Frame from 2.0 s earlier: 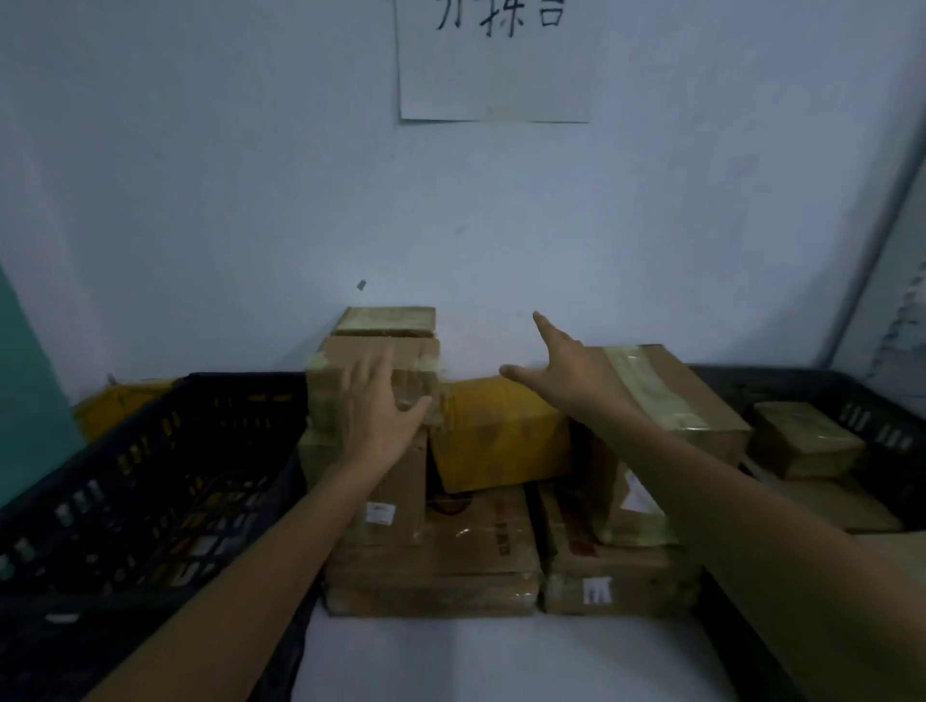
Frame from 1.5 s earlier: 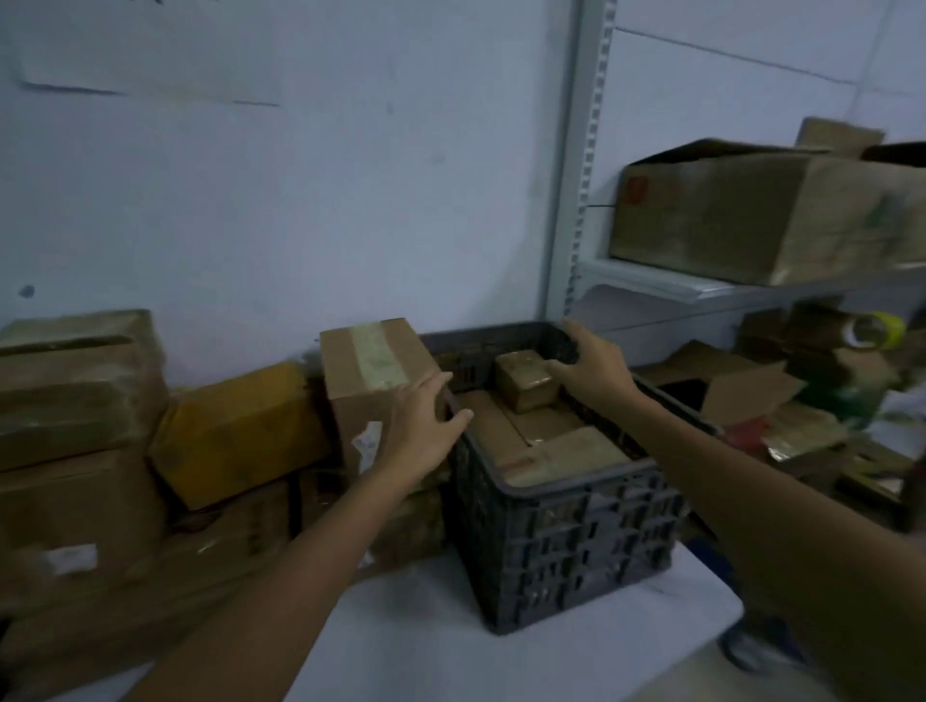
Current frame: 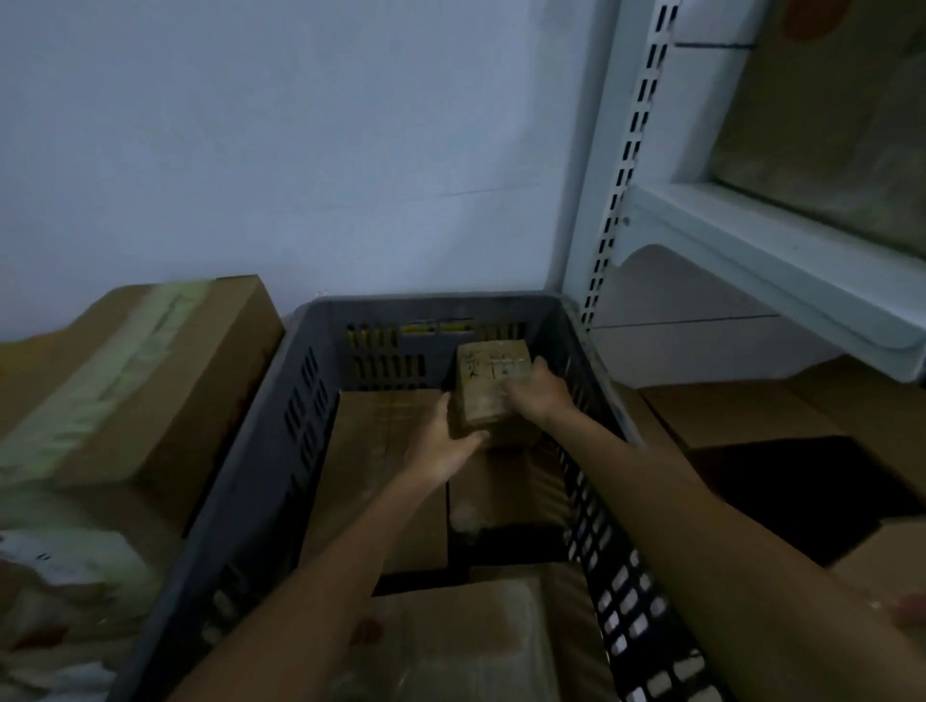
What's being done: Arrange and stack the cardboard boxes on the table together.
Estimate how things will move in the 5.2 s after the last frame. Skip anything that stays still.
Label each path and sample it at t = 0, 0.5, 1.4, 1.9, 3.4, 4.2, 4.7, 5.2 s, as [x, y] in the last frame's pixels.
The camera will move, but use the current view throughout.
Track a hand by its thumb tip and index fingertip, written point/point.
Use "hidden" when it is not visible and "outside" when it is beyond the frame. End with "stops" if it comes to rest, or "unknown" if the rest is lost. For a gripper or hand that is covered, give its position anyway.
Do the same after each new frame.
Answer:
small taped box with handwriting: [493, 385] [458, 374] outside outside outside stops
taped box with red print: [441, 644] [441, 644] [441, 644] [441, 644] [441, 644] [441, 644] [424, 680] [424, 543]
left hand: [486, 424]/[450, 387] [481, 410]/[440, 396] outside outside outside [316, 553]/[338, 433] [411, 631]/[373, 564] [357, 489]/[269, 383]
right hand: [505, 378]/[531, 361] [462, 364]/[479, 349] outside outside outside [390, 391]/[457, 323] [434, 611]/[497, 534] [490, 428]/[537, 379]

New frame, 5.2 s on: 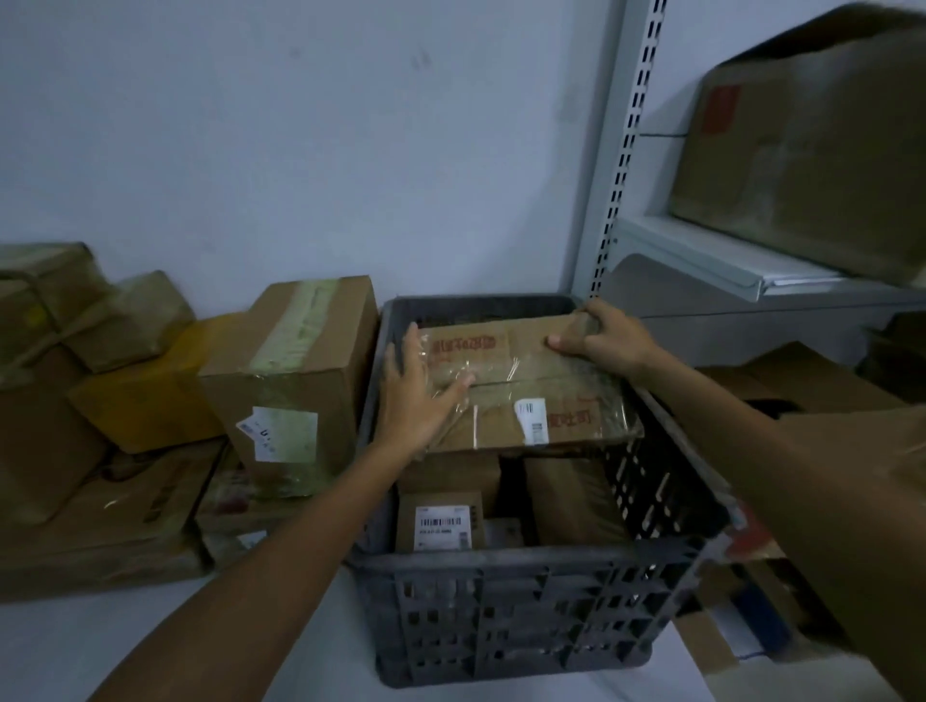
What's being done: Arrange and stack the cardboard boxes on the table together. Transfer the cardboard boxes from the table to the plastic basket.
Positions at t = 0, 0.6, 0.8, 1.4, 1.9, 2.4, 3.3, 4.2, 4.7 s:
taped box with red print: [518, 384] [396, 242] [304, 241] outside [20, 670] outside [3, 650] stops
left hand: [472, 372]/[416, 318] [334, 263]/[296, 213] [246, 263]/[193, 211] outside outside outside outside/[77, 671] [512, 428]/[515, 396] [526, 408]/[513, 379]
right hand: [545, 338]/[567, 319] [472, 244]/[490, 211] [392, 240]/[408, 203] outside/[9, 252] [30, 659]/[123, 555] outside/[85, 578] [177, 614]/[208, 580] [612, 433]/[613, 398] [549, 370]/[561, 349]

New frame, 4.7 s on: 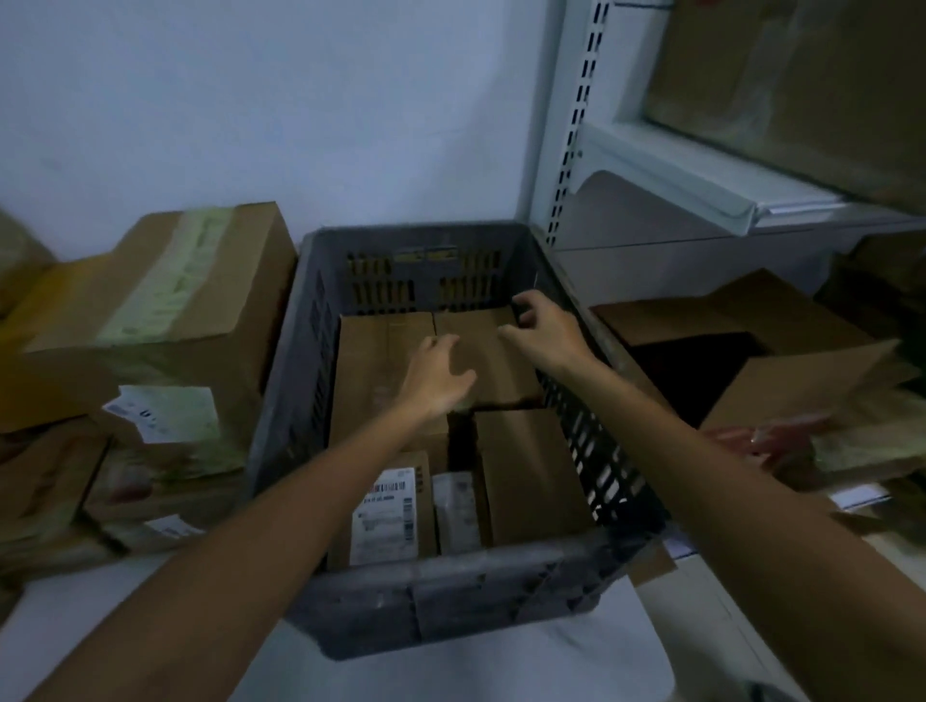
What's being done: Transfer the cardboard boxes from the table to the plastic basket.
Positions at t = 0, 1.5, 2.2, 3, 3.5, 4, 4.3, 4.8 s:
flat plain cardboard box: [489, 359] [484, 356] [422, 170] outside outside outside outside outside
left hand: [472, 366]/[459, 329] [454, 333]/[441, 338] [381, 175]/[351, 148] unknown
right hand: [498, 320]/[513, 293] [482, 314]/[509, 290] [452, 131]/[471, 71] unknown

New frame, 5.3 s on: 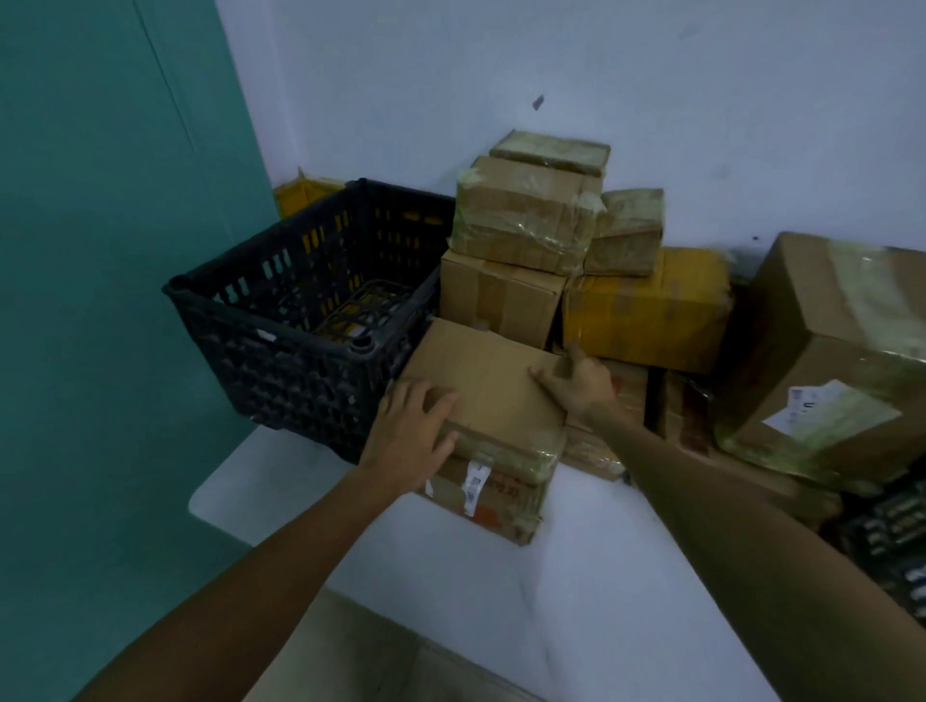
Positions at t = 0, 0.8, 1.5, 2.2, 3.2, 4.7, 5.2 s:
flat plain cardboard box: [485, 394] [458, 388] stops
left hand: [456, 427]/[450, 389] outside outside outside outside/[899, 428] outside outside
right hand: [531, 365]/[563, 346] outside outside outside outside outside outside

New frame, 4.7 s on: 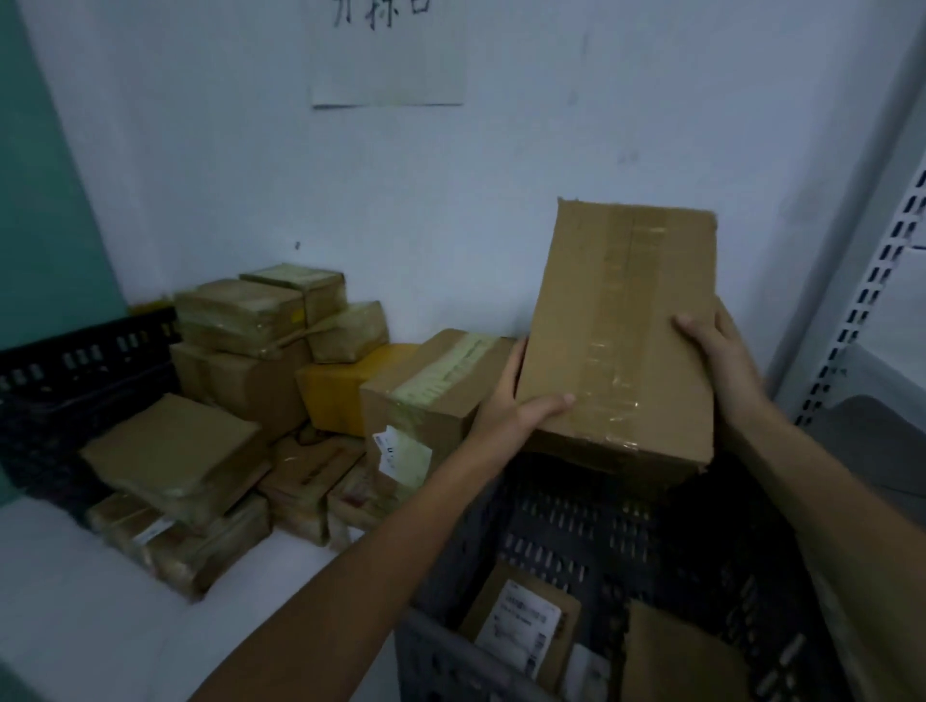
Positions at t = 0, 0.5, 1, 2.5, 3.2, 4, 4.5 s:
long box with clear tape seam: [625, 336] [335, 289] [237, 301] [436, 326] [447, 329] stops
small creased plain cardboard box: [683, 659] [683, 659] [683, 659] [683, 659] [683, 659] [683, 659] [649, 656]
left hand: [576, 398]/[538, 340] [270, 360]/[237, 297] [147, 331]/[141, 290] [383, 319]/[374, 305] [389, 414]/[403, 377] [657, 636]/[618, 567] [629, 674]/[608, 601]
right hand: [677, 311]/[679, 286] [384, 266]/[408, 242] [288, 274]/[331, 261] [517, 306]/[526, 327] [538, 428]/[586, 426] [663, 621]/[701, 565] [619, 590]/[638, 564]

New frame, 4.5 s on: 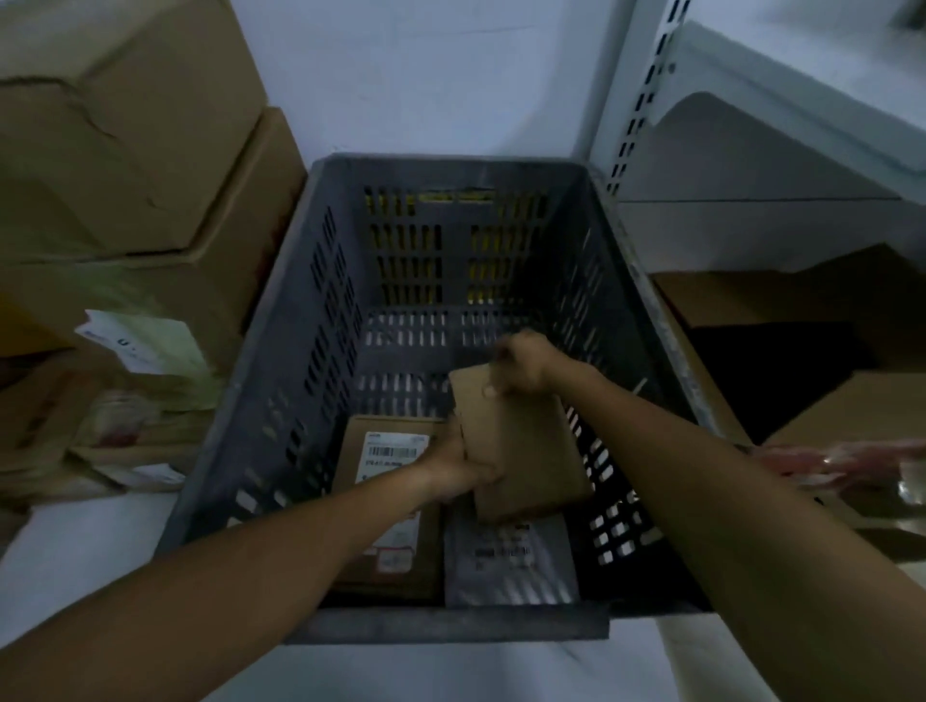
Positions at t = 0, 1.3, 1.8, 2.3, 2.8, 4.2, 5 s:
small creased plain cardboard box: [518, 440] hidden outside outside outside stops
left hand: [505, 465]/[473, 405] outside outside outside outside [453, 394]/[441, 353] [442, 461]/[438, 417]

